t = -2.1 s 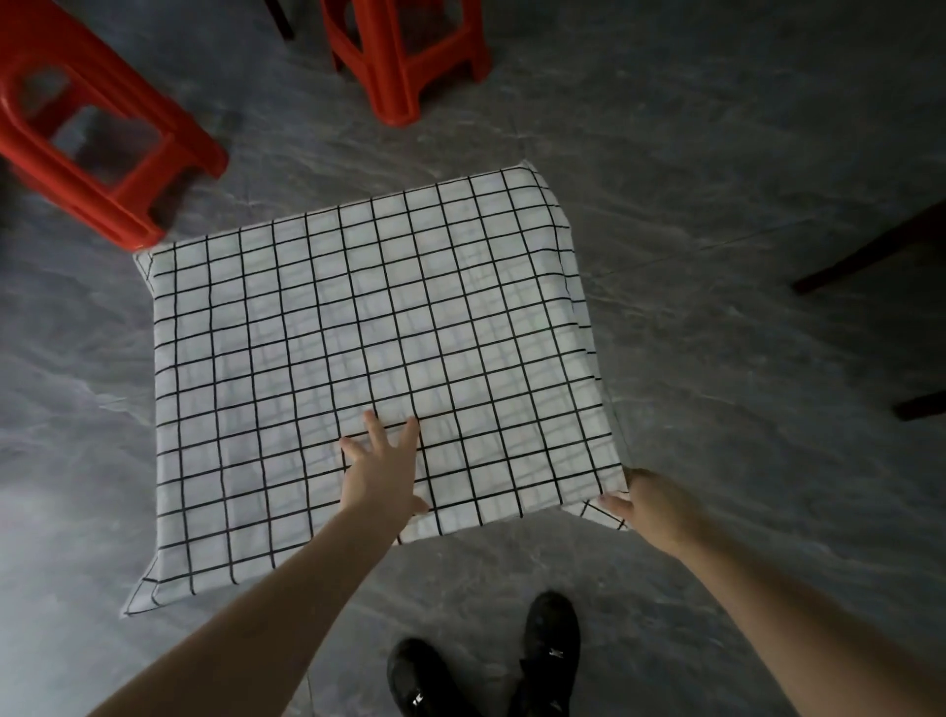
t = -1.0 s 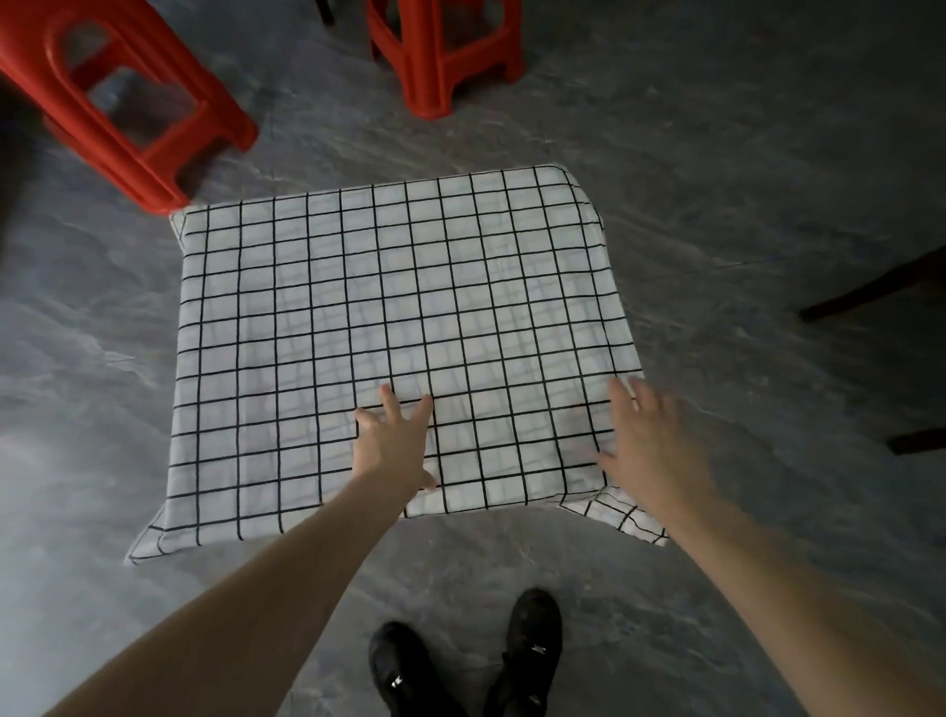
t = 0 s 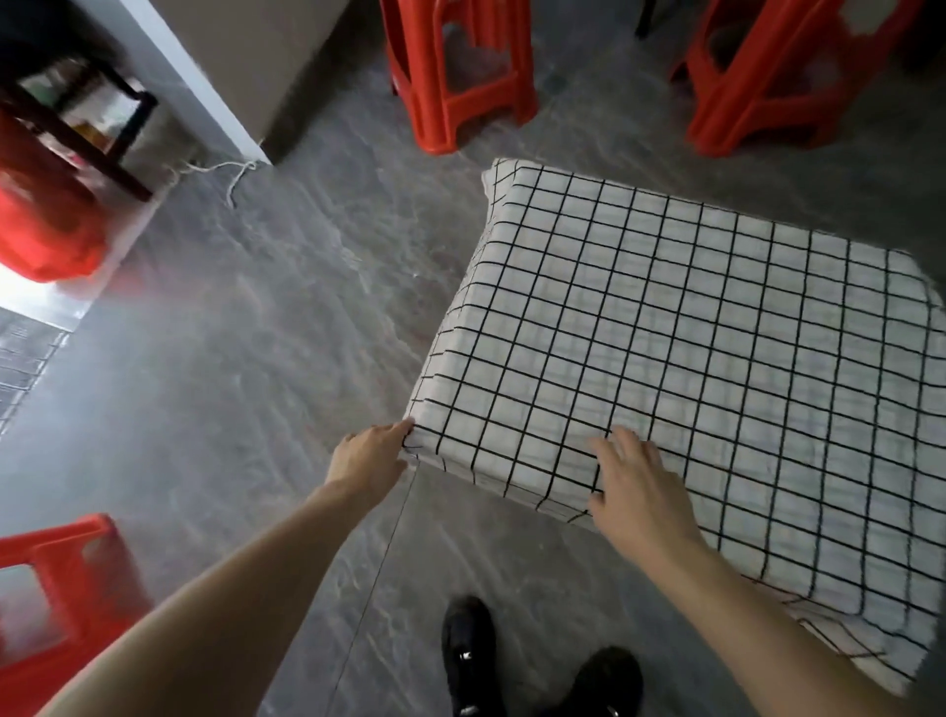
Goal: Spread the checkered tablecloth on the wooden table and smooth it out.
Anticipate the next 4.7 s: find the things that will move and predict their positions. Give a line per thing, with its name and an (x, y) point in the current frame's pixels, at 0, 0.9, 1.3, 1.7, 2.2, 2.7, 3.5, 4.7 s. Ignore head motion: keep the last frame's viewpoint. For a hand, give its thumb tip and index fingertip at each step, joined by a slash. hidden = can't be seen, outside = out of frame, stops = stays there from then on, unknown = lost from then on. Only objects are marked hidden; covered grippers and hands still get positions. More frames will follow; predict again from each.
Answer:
checkered tablecloth: (687, 370) (688, 354) (683, 348) (692, 347) (693, 330) (693, 317) (690, 328) (685, 340)
left hand: (404, 458)/(409, 414) (441, 318)/(442, 286) (598, 282)/(610, 214) (637, 301)/(668, 206) (643, 299)/(682, 194) (645, 299)/(688, 186) (637, 300)/(672, 203) (637, 298)/(674, 202)
right hand: (591, 487)/(592, 435) (595, 416)/(594, 400) (748, 293)/(758, 263) (816, 265)/(833, 250) outside (896, 244)/(872, 274) (670, 244)/(678, 210) (751, 289)/(777, 248)

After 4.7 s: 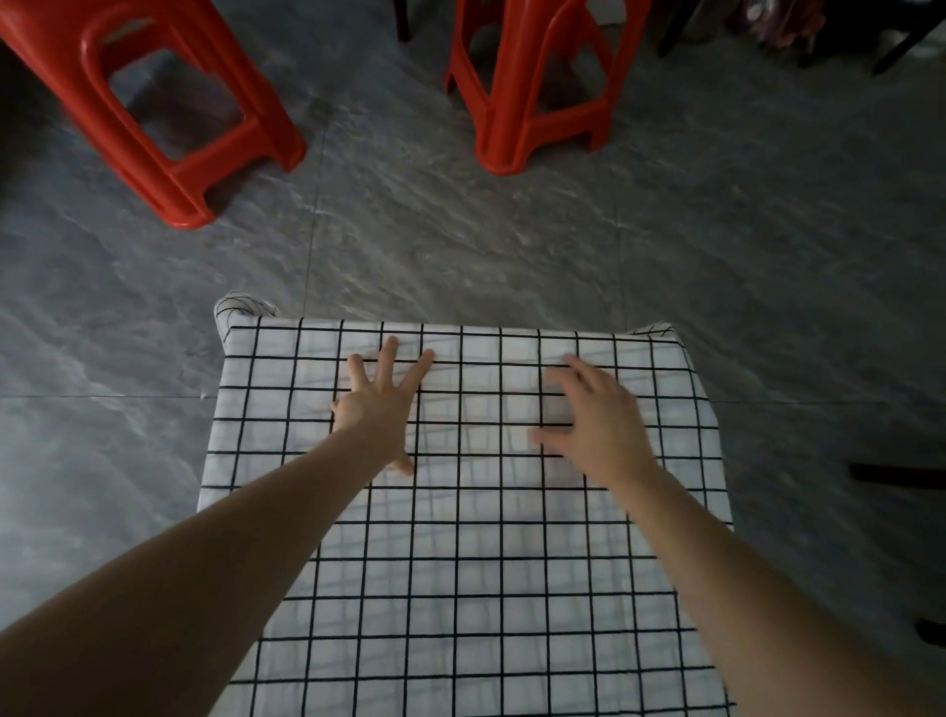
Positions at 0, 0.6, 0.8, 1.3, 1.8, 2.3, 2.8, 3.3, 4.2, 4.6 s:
checkered tablecloth: (473, 525) (462, 538) (460, 539) (453, 552) (467, 543) (470, 541) (492, 552) (475, 551) (478, 563) (479, 563)
left hand: (415, 473)/(428, 345) (417, 474)/(430, 345) (416, 472)/(416, 360) (107, 591)/(57, 529) (346, 667)/(363, 555) (346, 672)/(366, 554) (352, 671)/(374, 563) outside/(467, 672) outside/(383, 659) outside/(409, 643)
right hand: (531, 435)/(549, 373) (490, 482)/(495, 408) (477, 489)/(486, 415) (480, 487)/(486, 411) (382, 606)/(383, 532) (740, 694)/(751, 705) (528, 691)/(528, 629) (476, 709)/(489, 630) (481, 702)/(490, 623) outside

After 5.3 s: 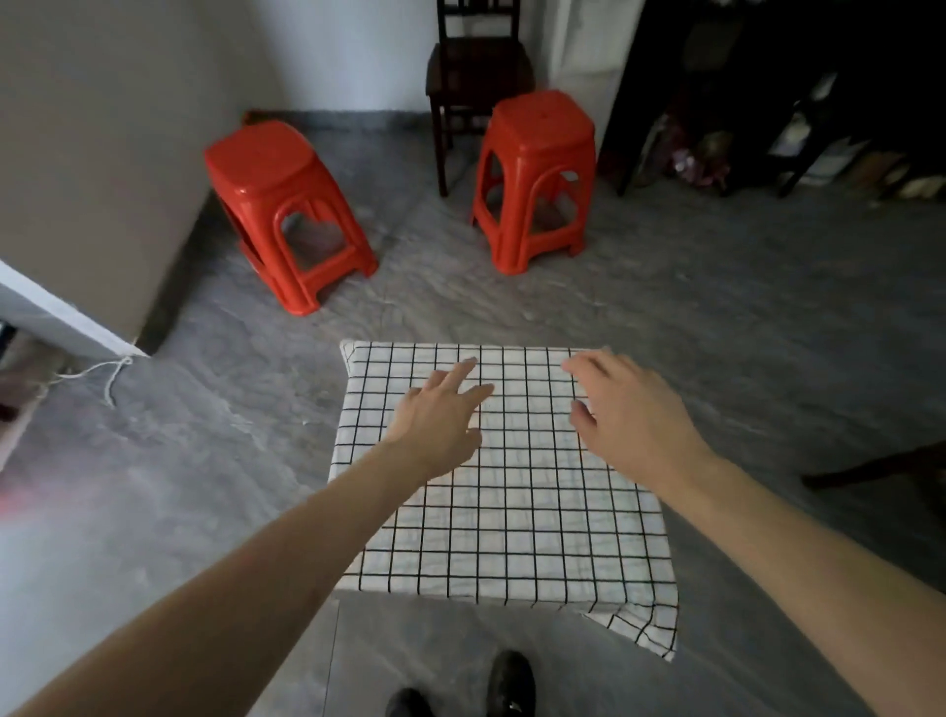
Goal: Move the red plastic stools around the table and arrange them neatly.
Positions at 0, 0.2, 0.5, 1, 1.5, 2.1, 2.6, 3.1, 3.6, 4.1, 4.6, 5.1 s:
left hand: (479, 427)/(492, 377) (448, 335)/(457, 261) (240, 94)/outside unknown
right hand: (578, 404)/(566, 370) (565, 267)/(554, 208) outside unknown

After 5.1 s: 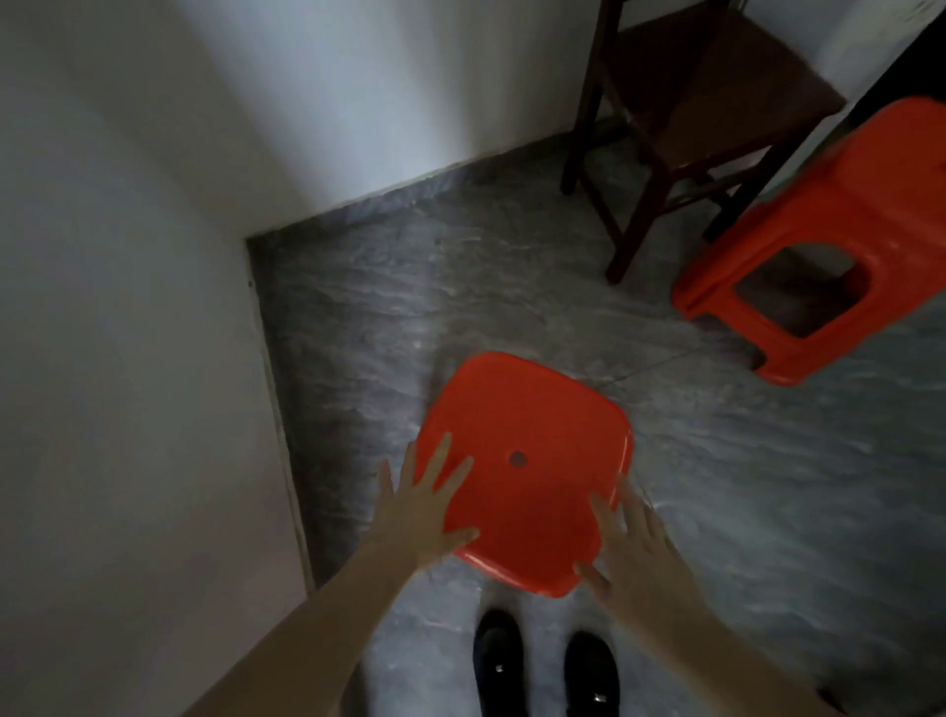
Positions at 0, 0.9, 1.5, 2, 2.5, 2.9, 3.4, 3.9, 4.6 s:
red plastic stool: (520, 466) (518, 470) (615, 486) (777, 527) (907, 541) (929, 529) outside stops
left hand: (479, 530)/(470, 451) (490, 503)/(486, 431) (629, 514)/(636, 442) (879, 558)/(900, 497) outside outside outside outside outside
right hand: (571, 553)/(596, 479) (548, 521)/(578, 447) (695, 557)/(727, 494) outside outside outside outside outside outside

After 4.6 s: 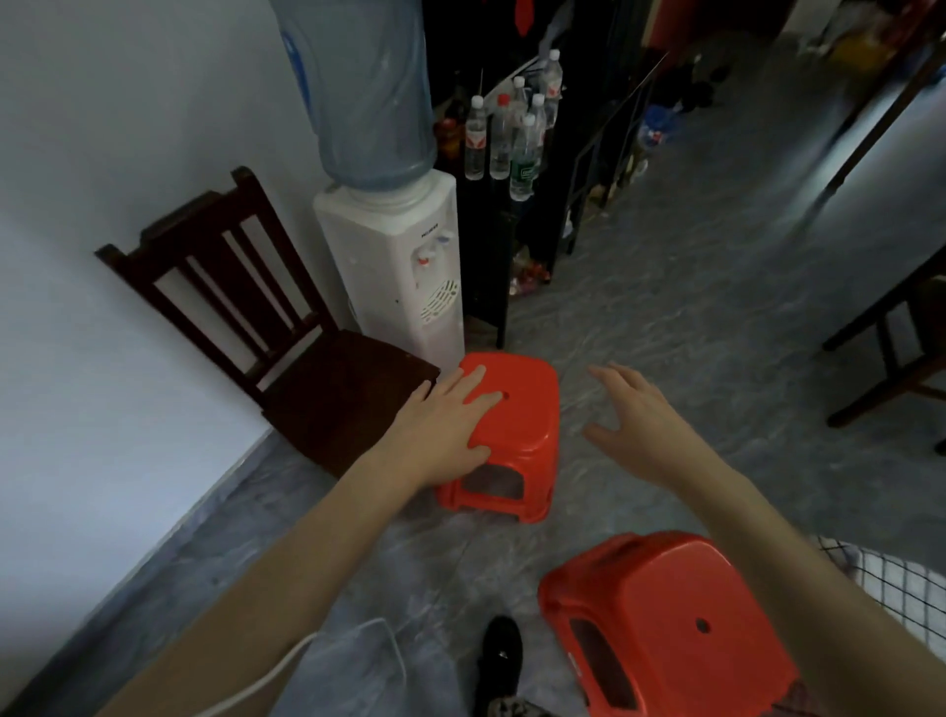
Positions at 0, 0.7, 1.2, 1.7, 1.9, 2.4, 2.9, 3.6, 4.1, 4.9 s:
red plastic stool: (503, 426) (503, 426) (503, 426) (503, 426) (503, 426) (504, 418) (503, 414) (574, 359) (763, 316) (894, 278)
left hand: (489, 448)/(502, 383) (463, 331)/(480, 294) (463, 336)/(484, 318) (468, 396)/(471, 367) (474, 408)/(481, 376) (478, 418)/(480, 379) (483, 407)/(484, 375) (562, 341)/(567, 310) (766, 273)/(791, 242) (935, 223)/outside
right hand: (583, 429)/(587, 368) (535, 322)/(550, 283) (525, 343)/(540, 321) (504, 395)/(518, 380) (504, 405)/(525, 387) (504, 413)/(528, 393) (511, 411)/(535, 389) (594, 359)/(626, 347) (805, 317)/(867, 316) outside

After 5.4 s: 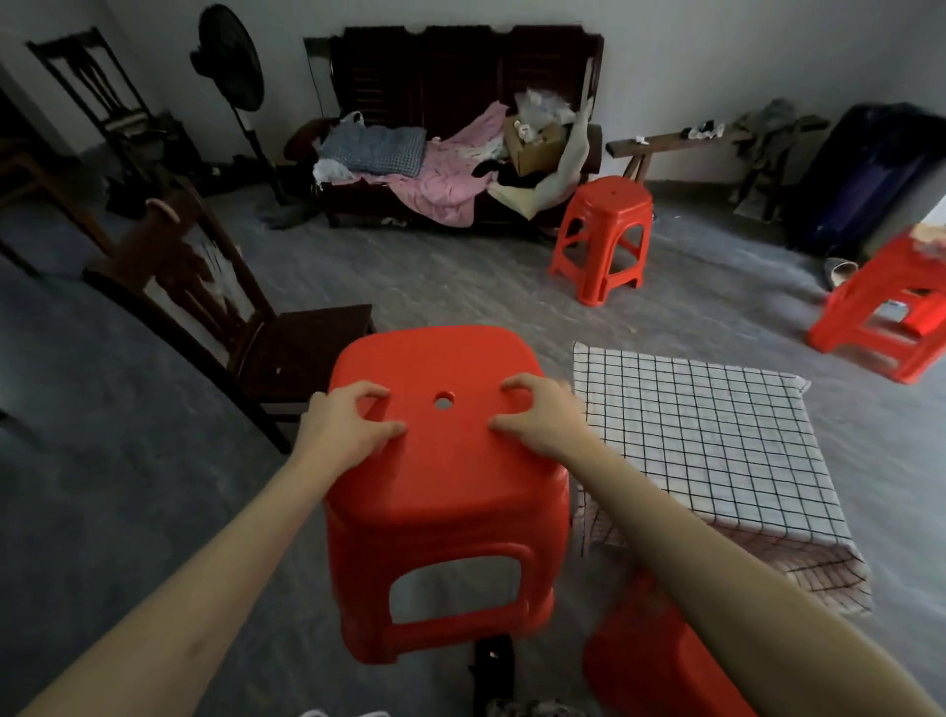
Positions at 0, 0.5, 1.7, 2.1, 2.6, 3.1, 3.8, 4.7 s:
red plastic stool: (443, 458) (431, 326) (462, 340) (470, 381) (477, 368) (470, 322) hidden hidden
left hand: (409, 429)/(390, 394) (400, 318)/(390, 297) (443, 350)/(452, 339) (454, 386)/(457, 378) (466, 374)/(473, 364) (511, 286)/(527, 272) (704, 169)/(772, 105) (674, 426)/(852, 378)
right hand: (488, 422)/(501, 386) (464, 318)/(488, 292) (489, 365)/(503, 367) (490, 401)/(504, 408) (496, 401)/(510, 399) (570, 305)/(587, 289) (781, 176)/(848, 146) (719, 504)/(944, 563)

